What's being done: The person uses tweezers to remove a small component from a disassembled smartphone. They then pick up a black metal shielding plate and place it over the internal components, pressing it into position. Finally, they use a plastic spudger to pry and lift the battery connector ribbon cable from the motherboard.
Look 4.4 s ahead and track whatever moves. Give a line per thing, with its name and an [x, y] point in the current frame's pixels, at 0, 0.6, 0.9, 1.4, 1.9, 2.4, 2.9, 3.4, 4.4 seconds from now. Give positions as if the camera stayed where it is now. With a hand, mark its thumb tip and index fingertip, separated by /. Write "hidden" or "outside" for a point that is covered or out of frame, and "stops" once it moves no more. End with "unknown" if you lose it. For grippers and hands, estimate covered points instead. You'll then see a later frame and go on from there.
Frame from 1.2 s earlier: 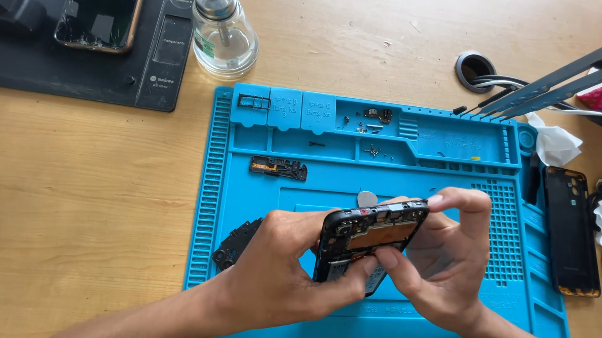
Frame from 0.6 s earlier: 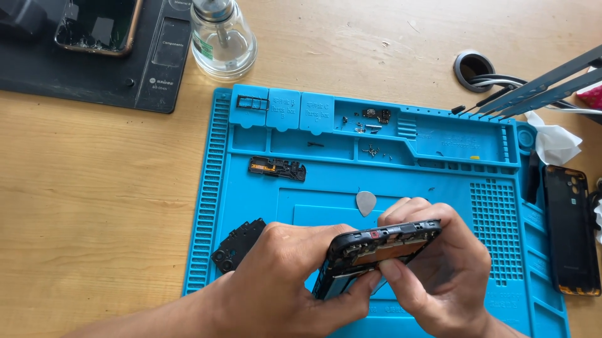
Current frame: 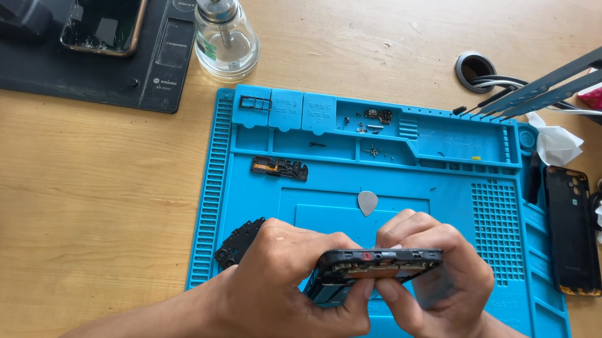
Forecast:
disassembled smartphone with exposed internals: [371, 273] [377, 273] [377, 266] [373, 262] [375, 266] [381, 275] [376, 259] [378, 259] [383, 273]
left hand: [369, 279]/[369, 273] [374, 279]/[363, 277] [371, 287]/[369, 267] [374, 282]/[361, 266] [374, 284]/[361, 277] [372, 283]/[364, 286] [378, 277]/[375, 259] [376, 278]/[366, 261] [375, 292]/[376, 274]
right hand: [382, 285]/[393, 260] [388, 283]/[400, 265] [387, 278]/[397, 254] [383, 276]/[393, 249] [383, 280]/[400, 258] [383, 284]/[400, 269] [389, 274]/[394, 248] [387, 272]/[394, 241] [389, 283]/[396, 258]

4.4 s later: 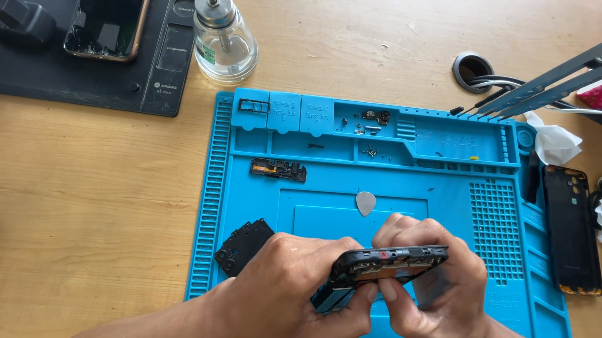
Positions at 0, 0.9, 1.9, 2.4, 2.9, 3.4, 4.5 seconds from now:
disassembled smartphone with exposed internals: [378, 273] [362, 259] [363, 260] [365, 264] [368, 264] [342, 207] [364, 245]
black metal shielding plate: [244, 247] [244, 247] [244, 247] [244, 247] [244, 247] hidden [244, 260]
left hand: [370, 291]/[371, 275] [370, 276]/[360, 260] [367, 269]/[372, 259] [363, 271]/[366, 268] [365, 270]/[366, 265] [348, 202]/[351, 184] [223, 285]/[275, 227]
right hand: [383, 283]/[391, 258] [387, 272]/[387, 236] [381, 265]/[387, 226] [378, 272]/[382, 227] [378, 267]/[375, 236] [329, 271]/[368, 170] [370, 286]/[340, 204]

